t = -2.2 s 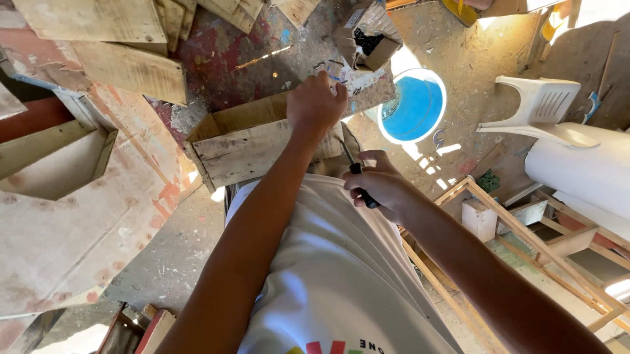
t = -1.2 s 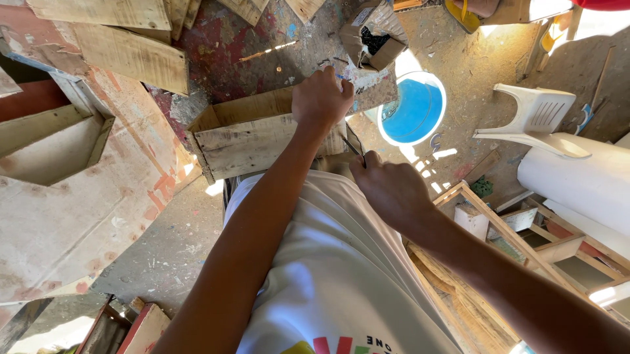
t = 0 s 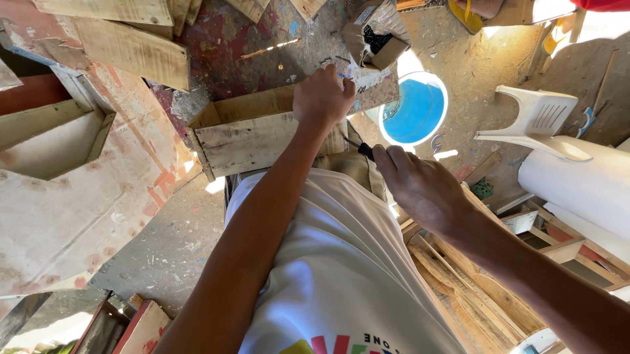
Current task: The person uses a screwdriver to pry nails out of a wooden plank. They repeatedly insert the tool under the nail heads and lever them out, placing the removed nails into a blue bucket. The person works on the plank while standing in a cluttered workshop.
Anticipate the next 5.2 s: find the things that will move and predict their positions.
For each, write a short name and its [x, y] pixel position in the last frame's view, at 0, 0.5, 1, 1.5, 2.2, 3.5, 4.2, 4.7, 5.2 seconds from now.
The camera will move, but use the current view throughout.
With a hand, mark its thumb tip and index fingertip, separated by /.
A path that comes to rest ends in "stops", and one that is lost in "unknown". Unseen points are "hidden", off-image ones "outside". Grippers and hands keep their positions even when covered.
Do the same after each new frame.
left hand: [347, 84]/[335, 83] [347, 77]/[331, 82] [349, 74]/[336, 81] [349, 75]/[334, 80] [346, 78]/[333, 84] [345, 78]/[332, 84] [348, 80]/[329, 76] [346, 94]/[335, 102] [349, 93]/[340, 106]
right hand: [388, 166]/[382, 155] [393, 175]/[373, 161] [377, 160]/[394, 156] [375, 165]/[387, 174] [406, 177]/[383, 161] [385, 173]/[374, 164] [360, 178]/[377, 163] [359, 168]/[378, 176] [383, 160]/[367, 174]

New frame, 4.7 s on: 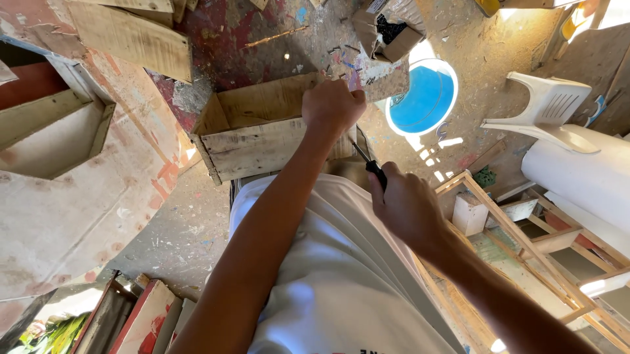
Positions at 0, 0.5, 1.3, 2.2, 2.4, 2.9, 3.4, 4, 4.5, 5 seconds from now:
open wooden box: [273, 128] [276, 126] [276, 124] [279, 122] [277, 122] [283, 115] stops
left hand: [356, 95]/[345, 101] [361, 95]/[349, 105] [361, 97]/[345, 102] [355, 89]/[347, 93] [354, 88]/[350, 87] [356, 86]/[354, 73] [351, 88]/[349, 73] [354, 83]/[351, 68] [350, 85]/[348, 74] [351, 86]/[348, 81]
right hand: [369, 177]/[387, 183] [394, 169]/[376, 182] [371, 167]/[380, 176] [371, 177]/[379, 173] [372, 166]/[376, 181] [376, 162]/[367, 173] [366, 162]/[372, 176] [360, 172]/[366, 176] [376, 188]/[383, 178] [365, 174]/[372, 184]

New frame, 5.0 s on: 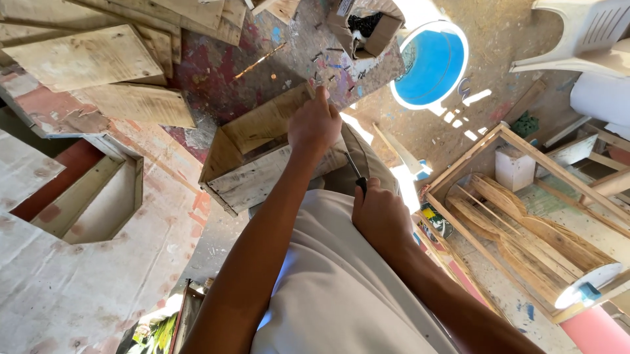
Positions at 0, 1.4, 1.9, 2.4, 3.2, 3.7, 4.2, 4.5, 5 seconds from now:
right hand: [358, 188]/[370, 192] [366, 176]/[364, 188] [366, 183]/[368, 193] [372, 200]/[372, 179] [382, 199]/[377, 188] [363, 194]/[375, 186] [361, 191]/[366, 186] [361, 176]/[367, 178] [361, 177]/[360, 192]

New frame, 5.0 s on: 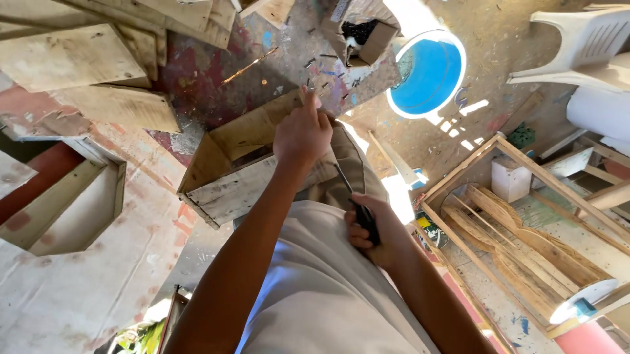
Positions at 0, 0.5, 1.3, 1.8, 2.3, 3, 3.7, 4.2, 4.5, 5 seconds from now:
black-handled screwdriver: [355, 200] [352, 192] [355, 190] [355, 197] [355, 199] [355, 195] [357, 196] [360, 187] [351, 192] [356, 192]
right hand: [352, 192]/[351, 208] [352, 202]/[362, 207] [353, 193]/[352, 205] [360, 190]/[350, 193] [352, 208]/[357, 202] [352, 203]/[360, 200] [356, 205]/[362, 202] [358, 190]/[358, 188] [354, 187]/[346, 192] [350, 193]/[352, 187]

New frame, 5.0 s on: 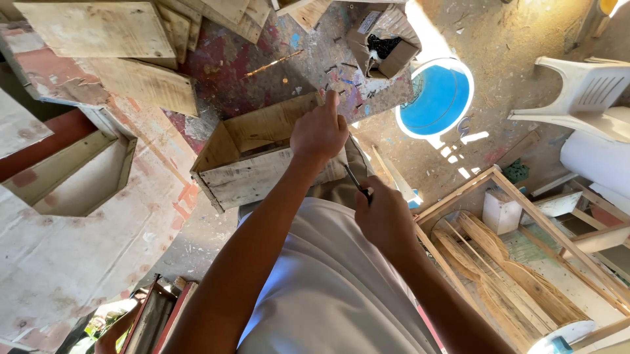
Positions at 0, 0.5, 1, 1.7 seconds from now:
left hand: [338, 116]/[337, 106] [340, 115]/[336, 102] [343, 111]/[340, 100] [340, 109]/[335, 92]
right hand: [359, 191]/[360, 186] [358, 186]/[346, 193] [361, 185]/[356, 196] [369, 178]/[353, 183]

